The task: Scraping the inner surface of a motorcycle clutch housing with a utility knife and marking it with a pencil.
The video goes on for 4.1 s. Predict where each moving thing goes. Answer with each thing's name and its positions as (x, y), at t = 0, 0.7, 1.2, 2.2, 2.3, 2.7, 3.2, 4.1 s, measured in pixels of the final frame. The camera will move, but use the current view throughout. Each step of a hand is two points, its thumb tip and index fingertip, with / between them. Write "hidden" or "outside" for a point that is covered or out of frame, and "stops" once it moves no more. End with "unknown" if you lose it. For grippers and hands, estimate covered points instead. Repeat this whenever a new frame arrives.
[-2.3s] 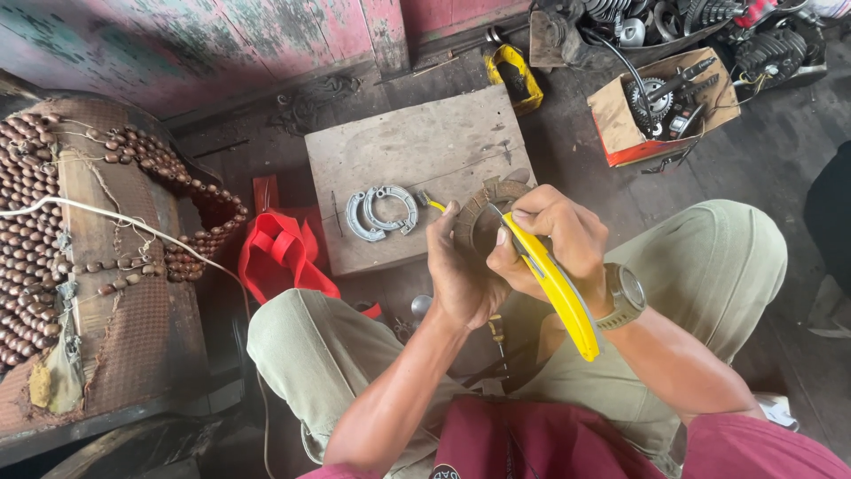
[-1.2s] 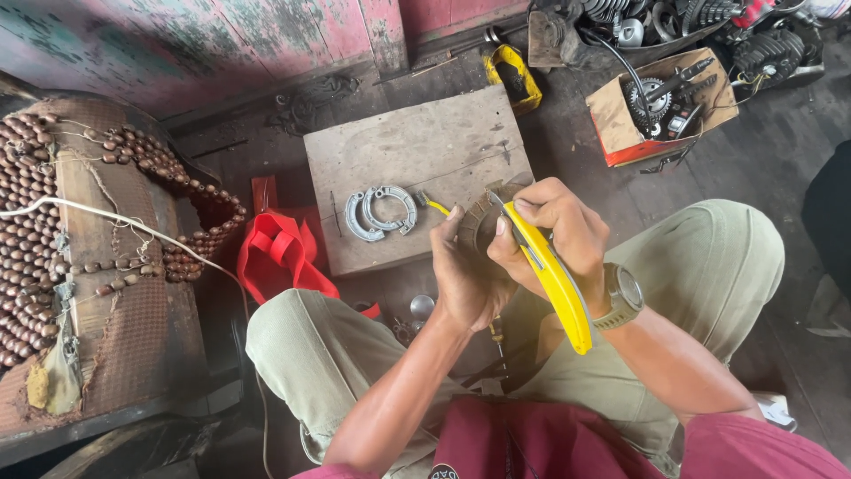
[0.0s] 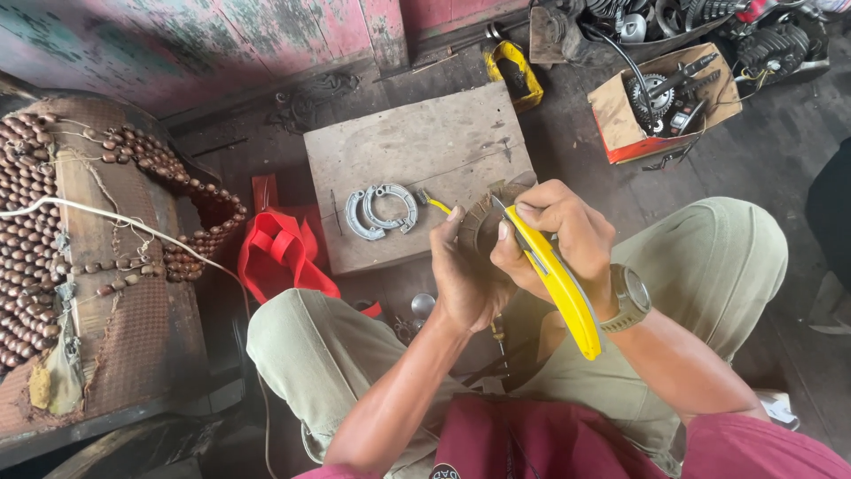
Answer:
yellow utility knife: (556, 279) (555, 282) (561, 284) (577, 278) (573, 278) (573, 267) (575, 264) (557, 274)
left hand: (451, 209)/(503, 206) (453, 207)/(501, 198) (443, 212)/(496, 206) (429, 191)/(497, 199) (428, 193)/(491, 201) (427, 196)/(484, 202) (432, 201)/(489, 205) (432, 198)/(486, 194)

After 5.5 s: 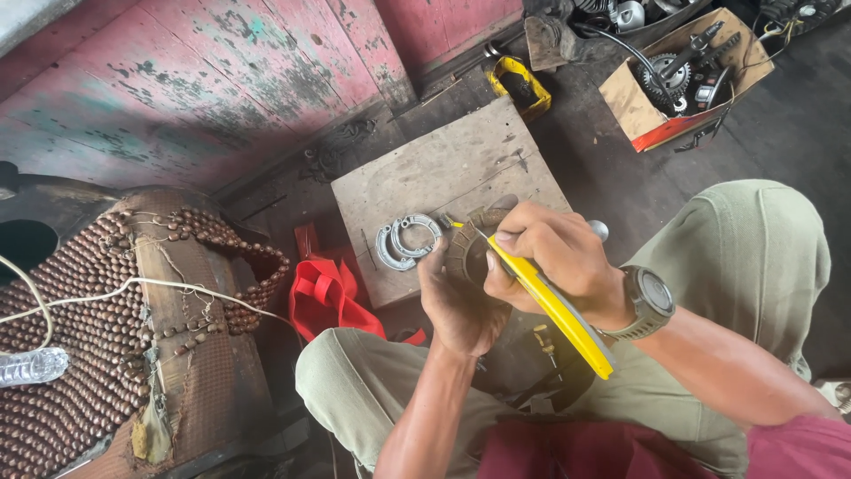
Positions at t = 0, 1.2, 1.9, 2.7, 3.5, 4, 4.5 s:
yellow utility knife: (551, 303) (552, 296) (544, 303) (560, 304) (564, 284) (604, 245) (587, 226)
left hand: (432, 243)/(482, 226) (432, 236)/(487, 230) (434, 233)/(490, 217) (428, 240)/(480, 230) (425, 235)/(491, 225) (426, 225)/(491, 213) (425, 212)/(504, 211)
right hand: (484, 246)/(503, 255) (487, 245)/(505, 252) (484, 240)/(500, 253) (487, 250)/(509, 259) (493, 248)/(514, 232) (535, 217)/(566, 190) (521, 186)/(535, 169)

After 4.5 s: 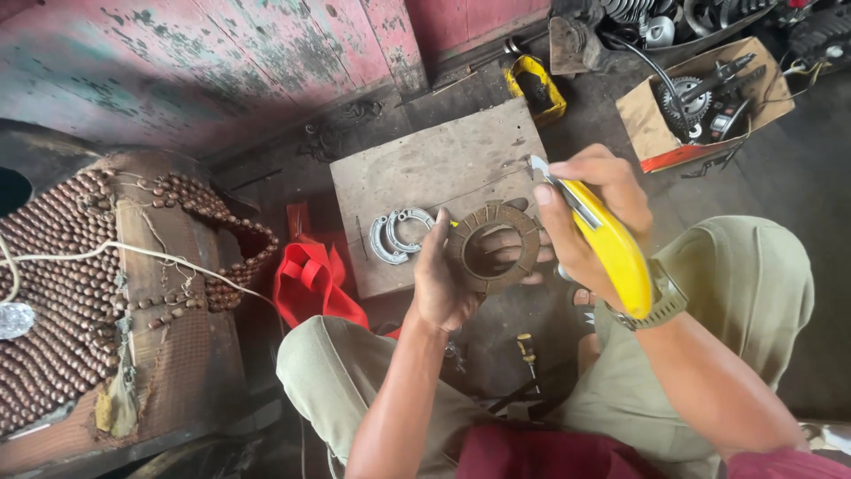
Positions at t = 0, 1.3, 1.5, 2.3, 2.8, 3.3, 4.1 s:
brown ring-shaped clutch plate: (493, 249) (487, 256) (490, 253) (477, 230) (481, 227) (478, 223) (484, 233)
yellow utility knife: (605, 239) (575, 224) (573, 226) (573, 211) (563, 228) (620, 219) (605, 231)
left hand: (435, 202)/(515, 212) (424, 200)/(516, 219) (418, 202)/(507, 210) (429, 229)/(449, 204) (406, 222)/(484, 193) (416, 214)/(478, 193) (428, 220)/(484, 206)
right hand: (542, 190)/(560, 175) (507, 214)/(513, 188) (506, 218)/(509, 187) (512, 206)/(520, 176) (513, 205)/(520, 183) (574, 169)/(588, 146) (559, 193)/(582, 169)

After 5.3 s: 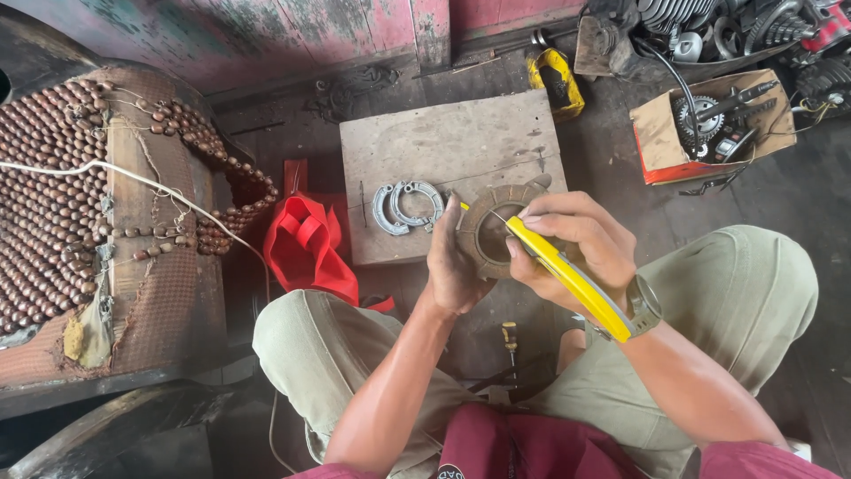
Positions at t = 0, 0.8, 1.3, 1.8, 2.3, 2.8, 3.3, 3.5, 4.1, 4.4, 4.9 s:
brown ring-shaped clutch plate: (503, 233) (505, 235) (504, 236) (453, 194) (463, 194) (465, 191) (484, 203) (482, 205) (492, 213) stops
yellow utility knife: (569, 277) (560, 284) (568, 287) (522, 249) (453, 191) (524, 183) stops
small yellow-handled wire brush: (465, 206) (465, 206) (465, 206) (465, 206) (491, 171) (520, 133) (552, 91) (554, 124) (544, 182) (546, 181) (534, 197)
left hand: (444, 203)/(516, 199) (451, 205)/(517, 201) (451, 206)/(517, 208) (390, 181)/(454, 160) (401, 186)/(467, 165) (403, 174)/(468, 159) (418, 182)/(490, 174) (419, 181)/(501, 167) (436, 185)/(500, 187) (445, 187)/(502, 191) (454, 187)/(513, 197)
right hand: (508, 243)/(529, 226) (502, 241)/(527, 230) (504, 240)/(534, 231) (524, 184)/(521, 163) (515, 203)/(537, 183) (494, 212)/(526, 180) (551, 104)/(550, 81) (556, 132)/(554, 111) (516, 190)/(527, 184) (524, 189)/(539, 185) (514, 202)/(524, 201)

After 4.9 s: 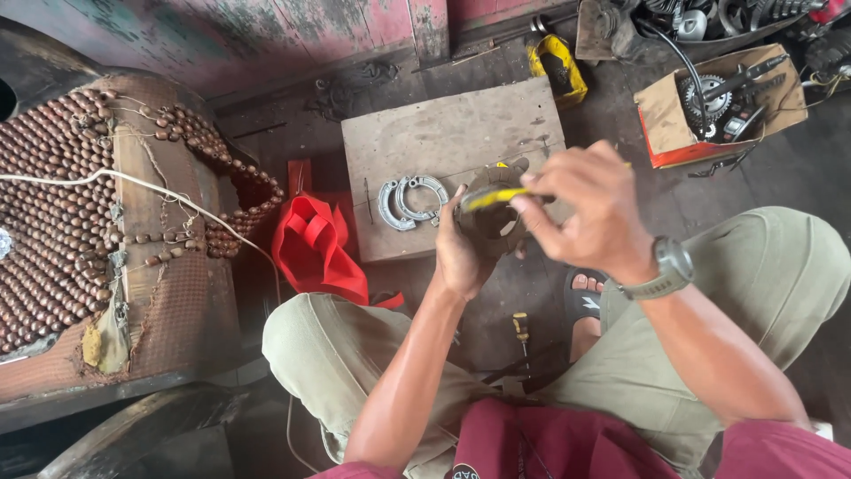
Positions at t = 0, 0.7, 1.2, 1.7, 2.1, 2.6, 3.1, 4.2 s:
small yellow-handled wire brush: (532, 189) (536, 188) (533, 192) (544, 173) (542, 182) (538, 184) (529, 201) (552, 181)
left hand: (454, 181)/(515, 189) (450, 187)/(513, 194) (450, 189)/(510, 196) (453, 193)/(510, 194) (452, 191)/(513, 191) (454, 194)/(509, 195) (459, 198)/(511, 197) (453, 202)/(511, 200)
right hand: (514, 194)/(525, 192) (520, 190)/(531, 188) (516, 193)/(528, 194) (532, 172)/(547, 173) (528, 182)/(543, 183) (524, 183)/(540, 186) (511, 199)/(525, 201) (537, 183)/(551, 185)

